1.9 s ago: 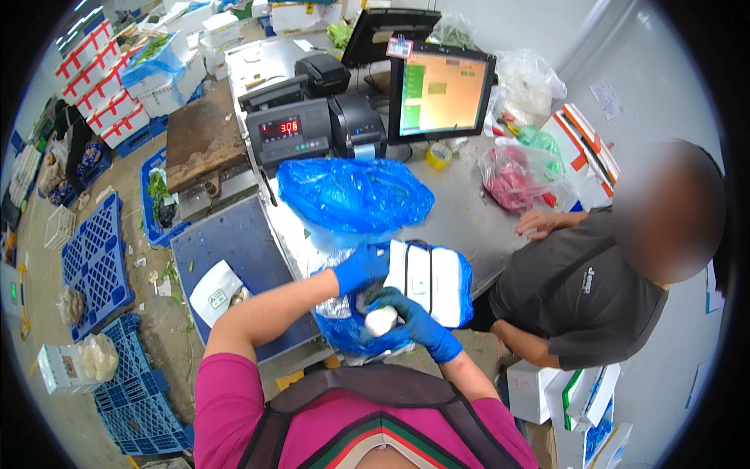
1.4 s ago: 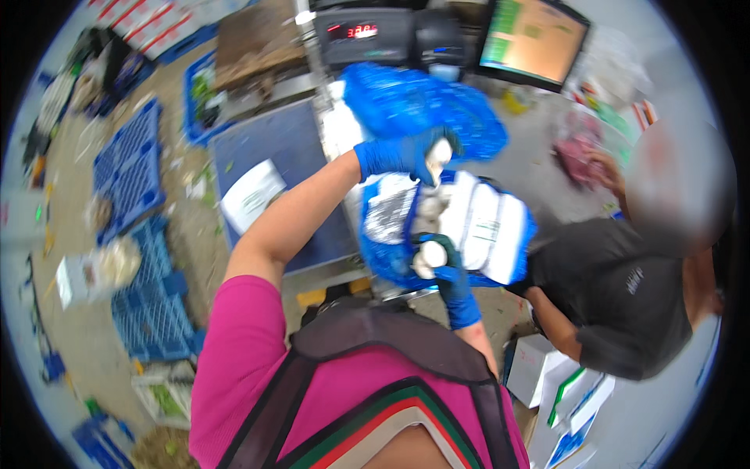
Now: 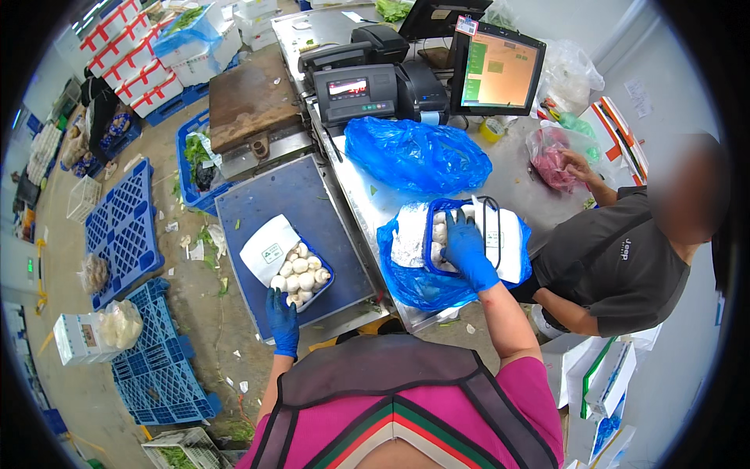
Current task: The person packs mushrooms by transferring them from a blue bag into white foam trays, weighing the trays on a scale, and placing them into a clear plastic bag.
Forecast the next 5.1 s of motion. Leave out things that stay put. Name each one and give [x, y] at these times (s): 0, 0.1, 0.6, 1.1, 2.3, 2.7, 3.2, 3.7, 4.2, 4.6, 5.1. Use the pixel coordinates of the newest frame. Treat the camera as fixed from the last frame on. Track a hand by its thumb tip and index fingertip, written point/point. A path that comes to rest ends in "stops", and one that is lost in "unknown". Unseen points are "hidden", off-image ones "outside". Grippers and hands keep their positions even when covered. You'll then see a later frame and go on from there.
left hand: [293, 306]/[278, 290] [290, 311]/[277, 297] [282, 313]/[273, 305] [285, 285]/[273, 278] [269, 265]/[262, 262] [257, 264]/[260, 260] [275, 269]/[258, 253] [277, 281]/[269, 269] [392, 305]/[372, 286] [398, 301]/[367, 288] [402, 309]/[377, 304]
right hand: [446, 248]/[449, 215] [446, 245]/[446, 213] [431, 245]/[427, 225] [455, 225]/[456, 215] [317, 275]/[318, 252] [311, 299]/[302, 284] [324, 283]/[330, 270] [391, 326]/[392, 322] [493, 294]/[494, 287] [483, 265]/[482, 257] [492, 256]/[493, 247]

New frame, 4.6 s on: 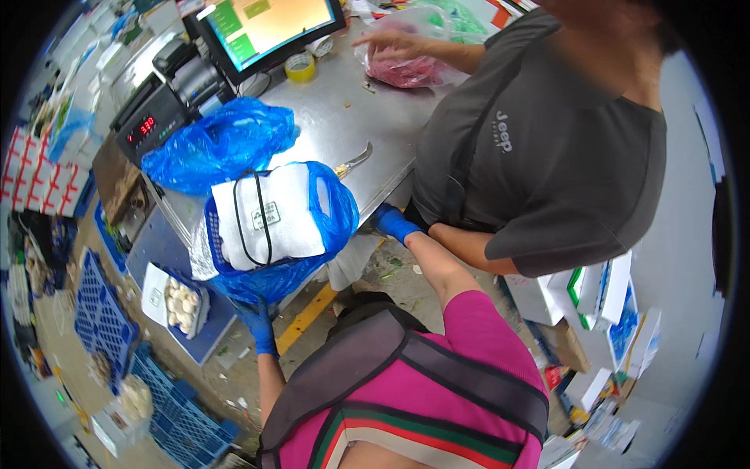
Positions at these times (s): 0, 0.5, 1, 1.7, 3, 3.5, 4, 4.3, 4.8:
clear plastic bag: hidden hidden hidden [404, 219] [410, 221] [372, 281] [272, 365] [267, 377] [206, 423]
clear plastic bag: hidden hidden hidden hidden hidden hidden [286, 360] [287, 377] [259, 438]
left hand: [261, 296]/[233, 293] [260, 306]/[236, 308] [257, 310]/[237, 315] [316, 318]/[301, 316] [404, 218]/[393, 216] [353, 317]/[342, 310] [280, 395]/[260, 383] [232, 398]/[222, 393] [211, 462]/[197, 441]
right hand: [365, 214]/[365, 204] [388, 194]/[388, 184] [390, 218]/[390, 208] [419, 208]/[418, 205] [418, 272]/[412, 262] [419, 284]/[412, 281] [305, 363]/[276, 334] [275, 374]/[267, 359] [268, 387]/[248, 379]

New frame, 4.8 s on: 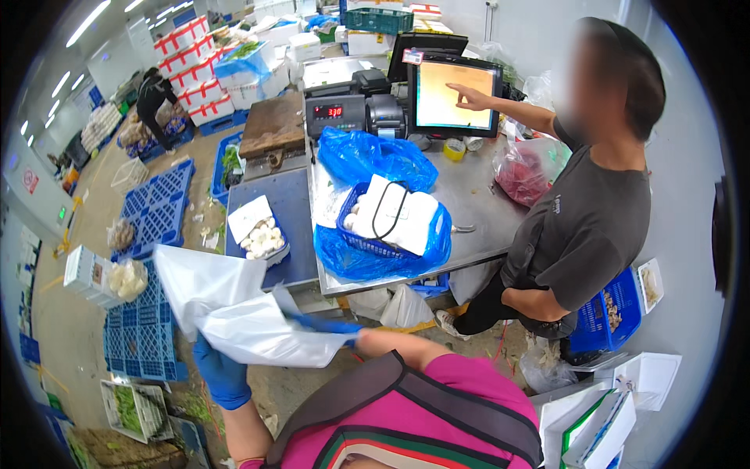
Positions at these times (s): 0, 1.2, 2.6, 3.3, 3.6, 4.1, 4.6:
small blue mushroom tray with white foam cover: [258, 232] [258, 232] [258, 232] [271, 245] [256, 265] [221, 311] [219, 301]
clear plastic bag: [229, 303] [260, 302] [229, 345] [195, 303] [190, 284] [188, 250] [201, 250]
clear plastic bag: [281, 332] hidden [488, 194] stops
left hand: [199, 326]/[209, 303] [258, 322]/[257, 312] [200, 360]/[206, 365] [181, 313]/[179, 306] [177, 287]/[180, 286] [174, 304]/[166, 297] [181, 320]/[178, 319]
right hand: [300, 327]/[289, 310] [324, 231]/[321, 217] [232, 288]/[233, 283] [292, 239]/[292, 240] [279, 259]/[280, 258] [240, 304]/[239, 301] [244, 300]/[243, 293]

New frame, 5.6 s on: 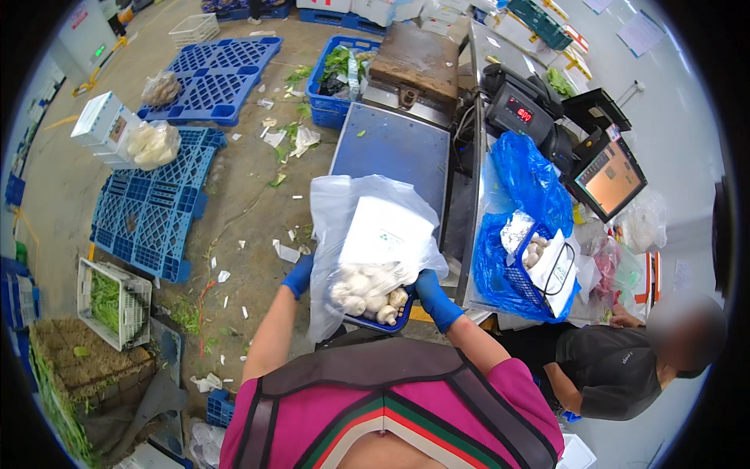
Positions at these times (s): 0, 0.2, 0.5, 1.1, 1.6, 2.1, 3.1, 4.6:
small blue mushroom tray with white foam cover: [380, 265] [382, 257] [378, 249] [381, 251] [392, 248] [390, 236] [415, 231] [389, 259]
clear plastic bag: [369, 240] [376, 249] [372, 244] [378, 231] [384, 233] [386, 232] [393, 227] [364, 232]
left hand: [312, 252]/[320, 247] [336, 263]/[344, 257] [348, 258]/[348, 246] [341, 224]/[349, 223] [355, 267]/[362, 264] [366, 279]/[361, 271] [331, 243]/[338, 247] [302, 247]/[304, 255]
right hand: [403, 266]/[400, 262] [408, 263]/[403, 264] [399, 268]/[398, 265] [408, 265]/[407, 259] [414, 265]/[412, 260] [411, 255]/[412, 247] [429, 238]/[422, 231] [419, 263]/[414, 259]

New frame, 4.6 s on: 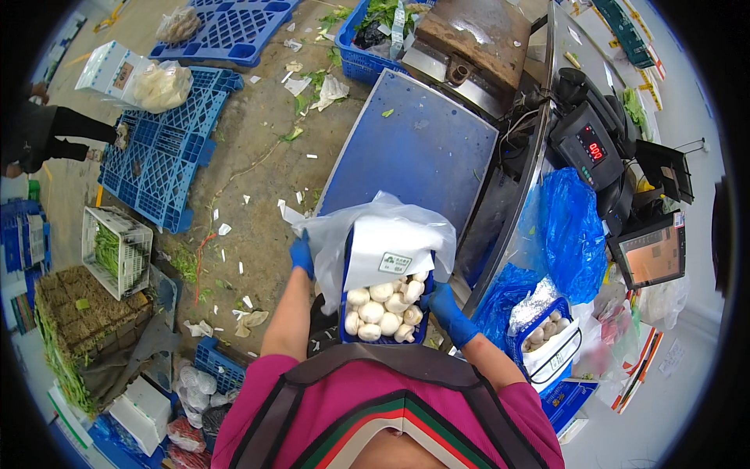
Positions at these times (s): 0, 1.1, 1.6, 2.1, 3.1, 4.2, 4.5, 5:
small blue mushroom tray with white foam cover: [388, 285] [407, 249] [413, 247] [417, 262] [395, 276] [392, 216] [401, 217] [412, 222]
clear plastic bag: [373, 234] [386, 228] [406, 226] [401, 248] [383, 253] [390, 219] [392, 223] [419, 215]
left hand: [304, 230]/[306, 235] [318, 284]/[324, 280] [342, 243]/[346, 234] [328, 263]/[340, 269] [330, 275]/[338, 268] [365, 242]/[375, 223] [339, 241]/[349, 237] [368, 204]/[378, 189]
right hand: [419, 298]/[416, 290] [423, 275]/[422, 269] [431, 293]/[427, 277] [422, 298]/[414, 283] [424, 295]/[423, 280] [385, 253]/[394, 239] [444, 224]/[470, 206] [469, 230]/[456, 230]

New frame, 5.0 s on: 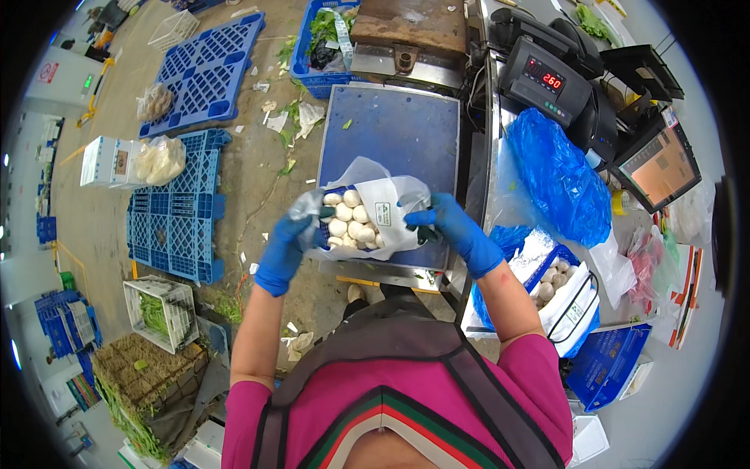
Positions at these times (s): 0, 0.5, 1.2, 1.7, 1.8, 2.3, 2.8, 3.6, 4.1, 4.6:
small blue mushroom tray with white foam cover: [363, 218] [373, 214] [401, 216] stops
clear plastic bag: [363, 211] [380, 206] [389, 193] [405, 220] [407, 216] [406, 219] [403, 211] [387, 212] [404, 222] [404, 222]
left hand: [309, 217]/[323, 201] [321, 230]/[330, 222] [407, 236]/[415, 214] [391, 223]/[405, 213] [402, 216]/[411, 207] [374, 196]/[368, 210] [371, 202]/[381, 209] [354, 162]/[361, 164] [461, 174]/[462, 144] [584, 167]/[575, 154]
right hand: [419, 208]/[411, 212] [440, 209]/[430, 198] [374, 236]/[372, 198] [420, 235]/[431, 220] [419, 224]/[427, 215] [416, 235]/[415, 239] [425, 218]/[416, 214] [400, 257]/[397, 245] [592, 206]/[597, 189] [656, 177]/[652, 170]

